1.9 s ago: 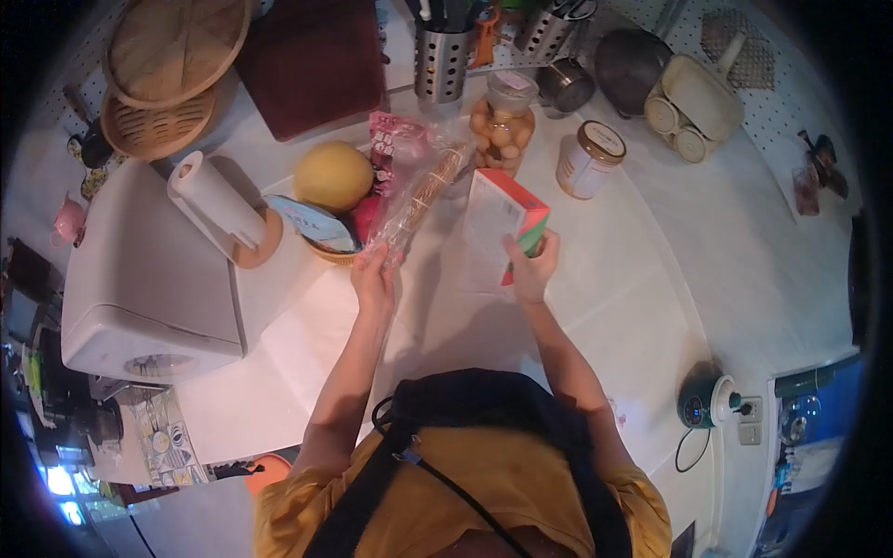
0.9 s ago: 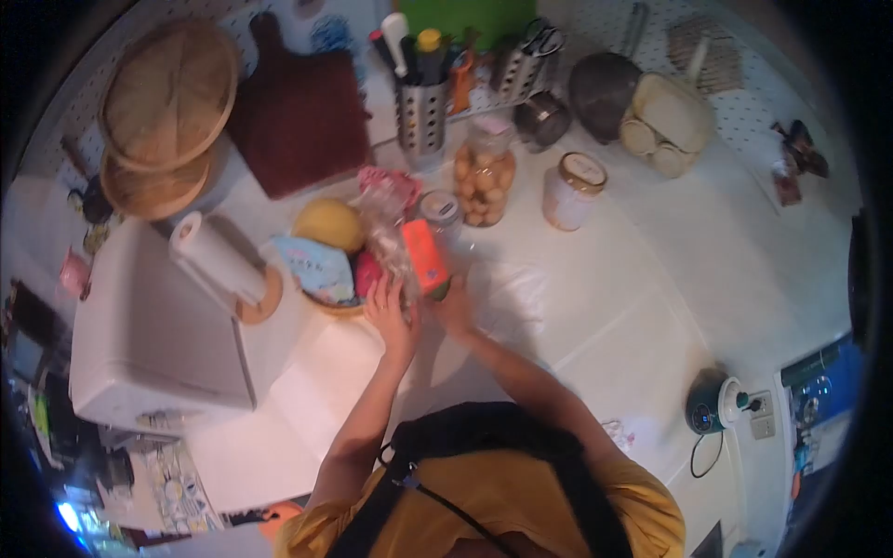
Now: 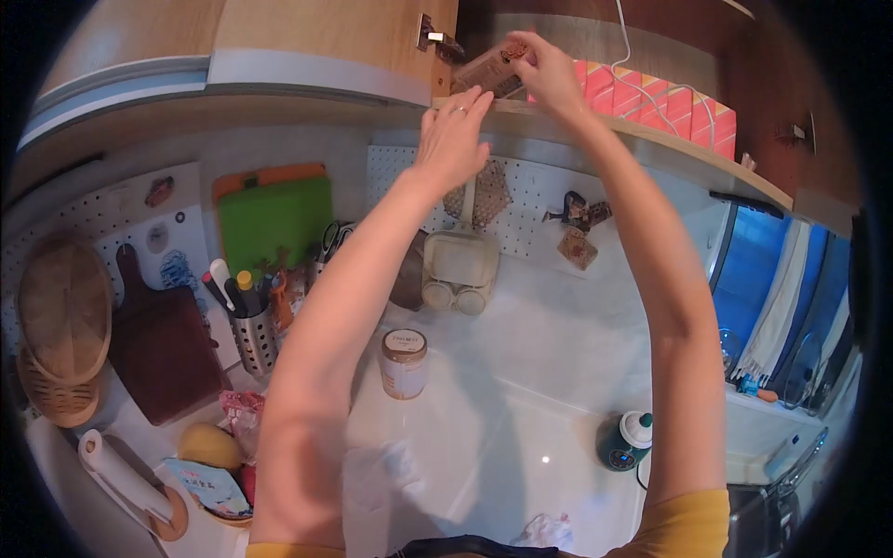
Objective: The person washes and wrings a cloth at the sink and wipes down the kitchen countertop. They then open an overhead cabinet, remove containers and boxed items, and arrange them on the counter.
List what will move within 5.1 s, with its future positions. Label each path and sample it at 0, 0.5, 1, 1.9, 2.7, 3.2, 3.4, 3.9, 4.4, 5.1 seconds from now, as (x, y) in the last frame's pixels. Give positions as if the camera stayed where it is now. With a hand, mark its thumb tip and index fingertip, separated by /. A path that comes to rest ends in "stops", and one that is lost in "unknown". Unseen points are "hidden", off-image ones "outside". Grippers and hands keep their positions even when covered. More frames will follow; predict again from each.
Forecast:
green and cream snack bag: (491, 70) (482, 74) (526, 65) (160, 482) (127, 502) (178, 488) stops
white cleaning cloth: (382, 481) (382, 481) (382, 481) (382, 481) (382, 481) (382, 481) (382, 481) (383, 480) (473, 502) (482, 495)
left hand: (483, 144)/(486, 98) (475, 148)/(478, 99) (508, 192)/(451, 108) (246, 518)/(200, 509) (200, 533)/(190, 529) outside outside (390, 499)/(382, 483) (468, 500)/(470, 488) (617, 117)/(611, 112)
right hand: (515, 63)/(511, 37) (486, 48)/(505, 45) (600, 15)/outside (234, 500)/(219, 480) (228, 544)/(207, 532) outside (355, 542)/(344, 534) (396, 508)/(390, 493) (473, 510)/(469, 505) (686, 104)/(691, 82)

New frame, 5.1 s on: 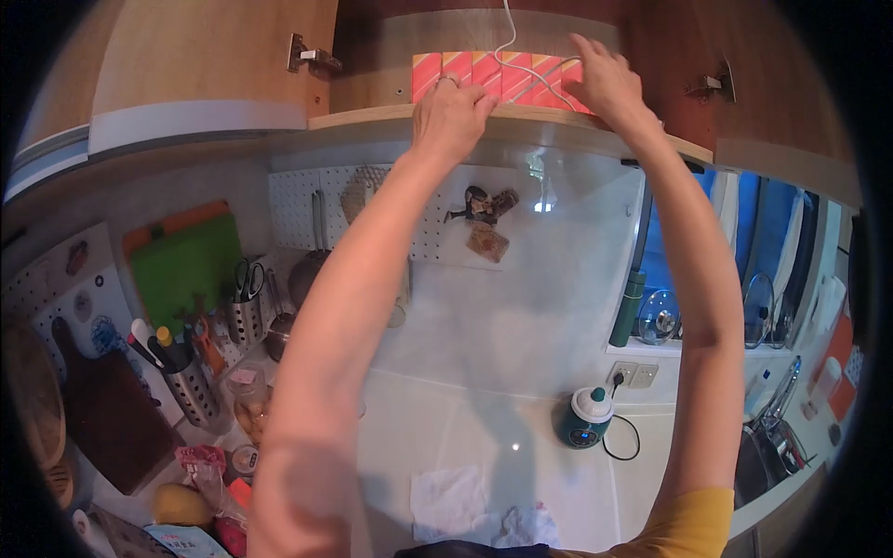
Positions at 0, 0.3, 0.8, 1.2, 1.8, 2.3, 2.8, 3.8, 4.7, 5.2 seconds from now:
white power cord with plug: (523, 70) (541, 24) outside (358, 47) (465, 313) stops
pair of orange-pink boxes: (442, 71) (442, 71) (442, 71) (442, 71) (442, 71) (424, 75) (411, 65) (422, 41) (425, 16) (377, 131)
left hand: (490, 100)/(485, 97) (490, 102)/(480, 97) (390, 52)/(393, 71) (350, 126)/(334, 94) (410, 102)/(404, 103) (387, 109)/(370, 89) (386, 82)/(368, 54) (415, 38)/(373, 3) (444, 64)/(369, 14) (393, 238)/(286, 160)
right hand: (573, 73)/(577, 49) (583, 46)/(584, 53) outside (313, 43)/(351, 95) (483, 41)/(487, 29) (436, 76)/(431, 47) (439, 59)/(423, 42) outside/(463, 12) (429, 31)/(496, 6) (378, 182)/(465, 81)

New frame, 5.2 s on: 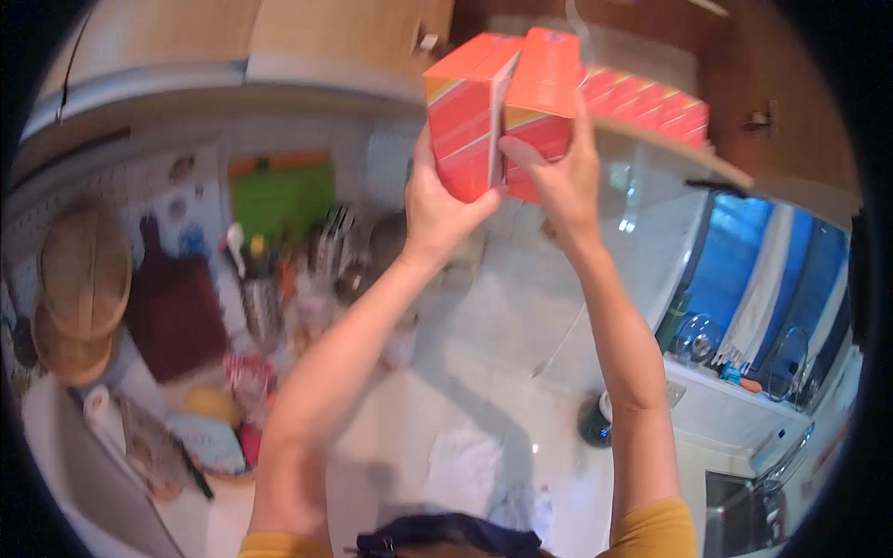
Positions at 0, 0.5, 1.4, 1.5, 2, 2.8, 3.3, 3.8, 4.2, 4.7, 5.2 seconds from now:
orange box with green side: (288, 415) (288, 415) (288, 415) (288, 415) (288, 415) (288, 415) (295, 420) (428, 388) (444, 353) (444, 340) (445, 350)
pair of orange-pink boxes: (502, 114) (374, 350) (431, 360) (427, 351) (390, 333) (422, 341) stops
jar with gold lid and white label: (400, 339) (400, 339) (400, 339) (400, 339) (365, 318) stops
left hand: (498, 186)/(433, 119) (384, 403)/(350, 369) (425, 382)/(412, 358) (420, 370)/(409, 351) (391, 358)/(375, 344) (409, 412)/(392, 394) (312, 444)/(290, 424) (411, 412)/(411, 391) (427, 365)/(422, 351) (433, 349)/(422, 343) (446, 347)/(442, 331)
right hand: (499, 145)/(559, 93) (373, 399)/(409, 350) (423, 379)/(446, 361) (419, 370)/(441, 351) (386, 348)/(405, 329) (421, 391)/(430, 382) (305, 424)/(305, 412) (428, 397)/(429, 389) (442, 356)/(454, 354) (441, 352)/(452, 346) (519, 347)/(514, 342)

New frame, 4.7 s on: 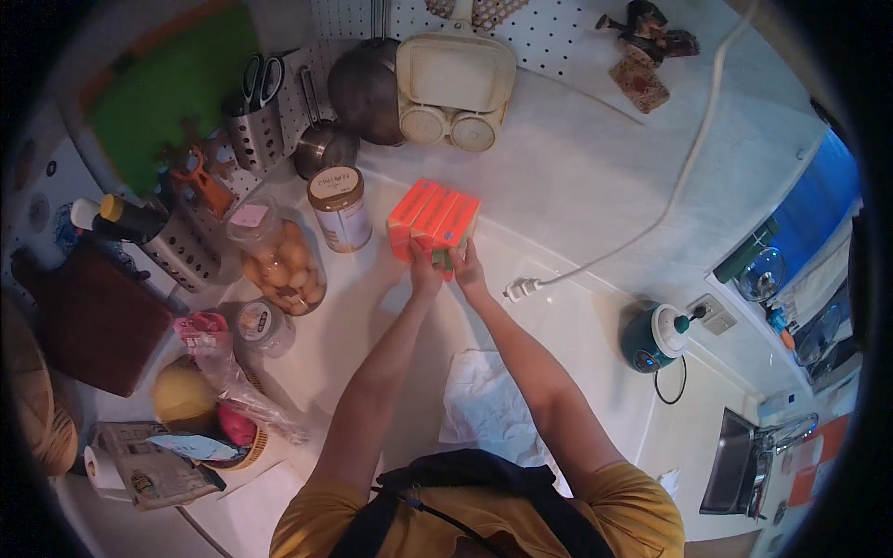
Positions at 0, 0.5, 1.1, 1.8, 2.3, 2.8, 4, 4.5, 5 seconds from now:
pair of orange-pink boxes: hidden hidden hidden hidden hidden hidden (617, 407) (513, 291) (497, 251)
left hand: (439, 247)/(421, 235) (462, 287)/(453, 256) unknown
right hand: (451, 249)/(466, 235) (597, 310)/(587, 293) unknown

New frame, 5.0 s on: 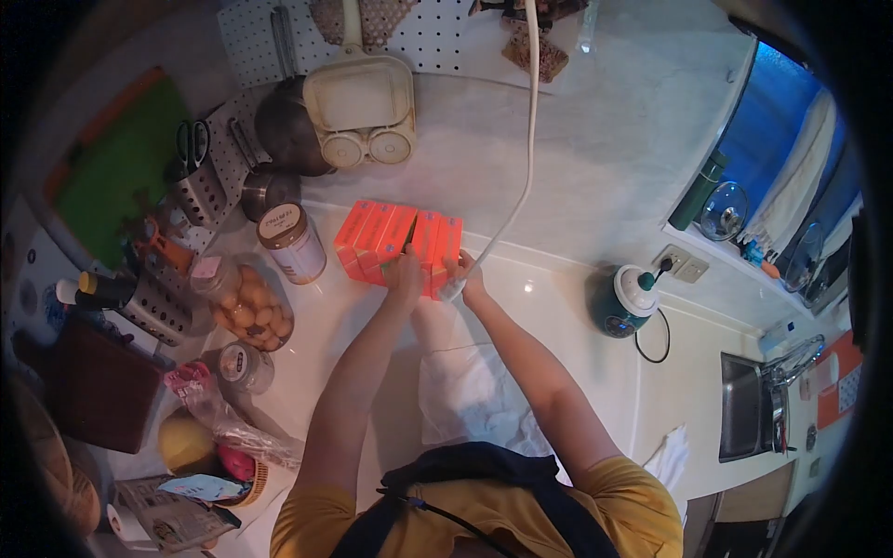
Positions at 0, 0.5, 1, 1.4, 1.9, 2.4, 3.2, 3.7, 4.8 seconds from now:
left hand: (413, 264)/(408, 248) (425, 284)/(428, 255) (606, 378)/(647, 307) unknown
right hand: (444, 257)/(450, 249) (446, 281)/(455, 263) (634, 331)/(629, 281) unknown

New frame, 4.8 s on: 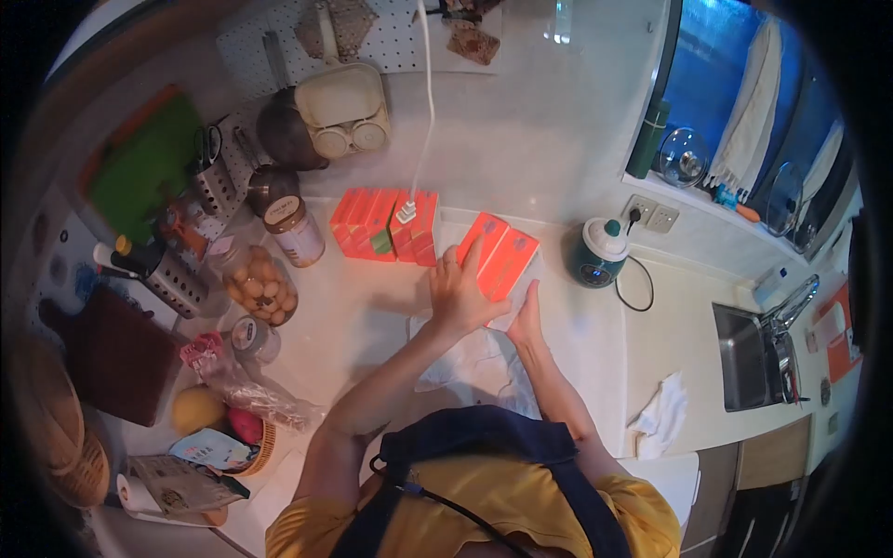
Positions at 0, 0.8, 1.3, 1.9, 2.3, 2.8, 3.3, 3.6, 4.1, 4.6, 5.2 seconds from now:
pair of orange-pink boxes: (495, 259) (452, 224) (455, 221) (455, 227) stops
left hand: (501, 298)/(476, 231) (477, 219)/(453, 193) (481, 227)/(462, 209) (661, 182)/(667, 107) unknown
right hand: (538, 275)/(507, 259) (477, 232)/(476, 232) (483, 230)/(483, 226) (669, 155)/(668, 97) unknown

